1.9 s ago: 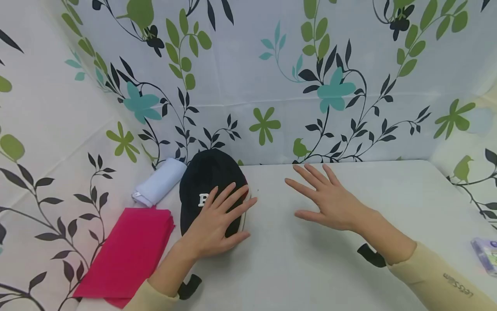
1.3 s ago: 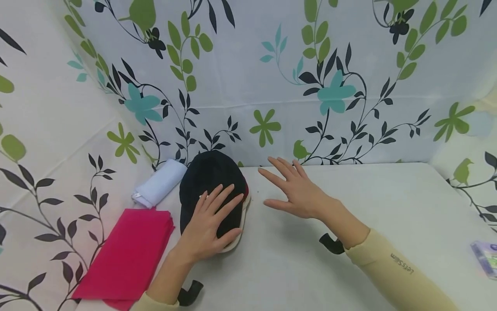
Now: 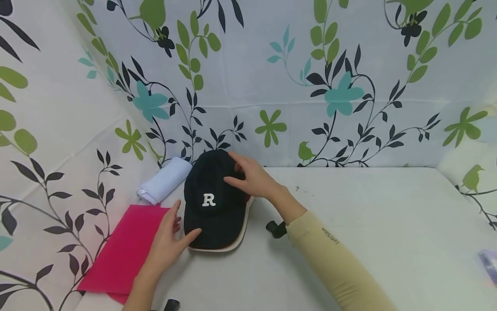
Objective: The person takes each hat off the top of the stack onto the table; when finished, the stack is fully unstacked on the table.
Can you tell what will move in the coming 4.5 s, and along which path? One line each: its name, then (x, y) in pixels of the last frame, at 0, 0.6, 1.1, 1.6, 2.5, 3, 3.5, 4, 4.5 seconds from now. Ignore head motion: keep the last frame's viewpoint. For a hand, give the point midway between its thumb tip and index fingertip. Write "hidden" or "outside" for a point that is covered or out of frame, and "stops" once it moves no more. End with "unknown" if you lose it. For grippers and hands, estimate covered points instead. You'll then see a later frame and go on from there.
black cap with white R: (216, 200) (213, 200) (213, 200) (214, 194) (224, 186) (219, 193) (216, 195) (221, 187) (245, 179)
left hand: (186, 214) (184, 225) (185, 223) (188, 214) (196, 205) (192, 212) (188, 213) (192, 206) (214, 198)
right hand: (223, 166) (221, 168) (221, 167) (224, 160) (238, 152) (236, 160) (231, 159) (237, 151) (261, 145)

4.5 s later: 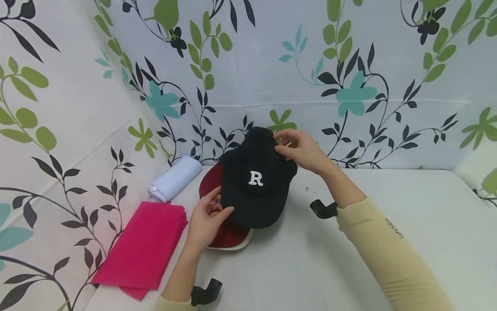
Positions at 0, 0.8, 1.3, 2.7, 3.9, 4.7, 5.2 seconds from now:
black cap with white R: (256, 178) (290, 177) (298, 181) (295, 196) stops
left hand: (223, 196) (257, 195) (267, 201) (271, 218) (264, 213) (260, 215) (259, 215)
right hand: (271, 144) (303, 143) (310, 148) (305, 166) (296, 177) (290, 212) (290, 217)

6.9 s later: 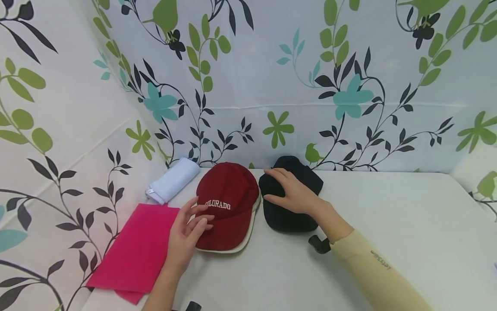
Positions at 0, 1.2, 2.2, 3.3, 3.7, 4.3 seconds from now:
left hand: (199, 210) (188, 213) (193, 223) (194, 226) (194, 224) (192, 221)
right hand: (262, 185) (231, 171) (232, 176) (232, 174) (231, 173) (231, 169)

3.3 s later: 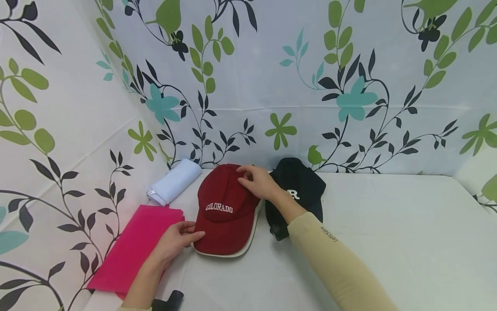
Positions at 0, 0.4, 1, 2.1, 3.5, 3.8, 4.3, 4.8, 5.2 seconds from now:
red Colorado cap: (225, 209) (225, 209) (224, 206) (233, 194) (300, 177) (318, 174) (342, 176) (358, 184) (360, 192)
left hand: (196, 228) (196, 226) (193, 222) (200, 209) (265, 188) (283, 186) (306, 187) (325, 198) (331, 207)
right hand: (234, 176) (233, 175) (234, 171) (247, 156) (317, 137) (335, 136) (359, 140) (372, 148) (373, 158)

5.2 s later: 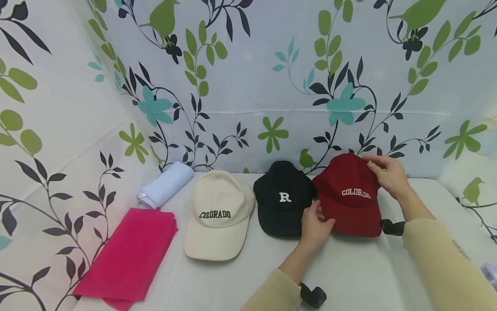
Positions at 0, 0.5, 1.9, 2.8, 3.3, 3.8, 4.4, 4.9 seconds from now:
left hand: (322, 209) (324, 215) (305, 200) (253, 204) (208, 213) (184, 223) (180, 227) (181, 234)
right hand: (362, 161) (359, 171) (353, 164) (344, 201) (345, 220) (346, 222) (345, 217) (343, 213)

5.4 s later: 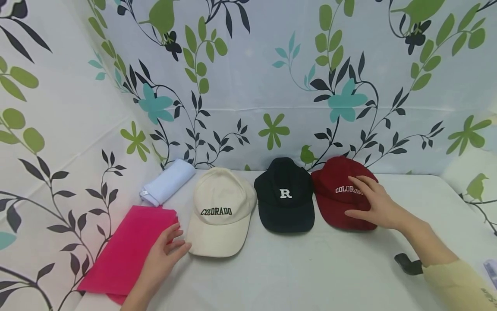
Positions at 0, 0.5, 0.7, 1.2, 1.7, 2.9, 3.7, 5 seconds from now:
cream Colorado cap: (220, 213) (220, 213) (220, 213) (220, 213) (220, 213) (218, 210) (217, 206) (255, 181)
left hand: (183, 234) (183, 235) (183, 235) (185, 236) (186, 236) (184, 235) (182, 232) (222, 209)
right hand: (342, 195) (307, 185) (291, 183) (258, 181) (237, 186) (233, 183) (232, 177) (274, 153)

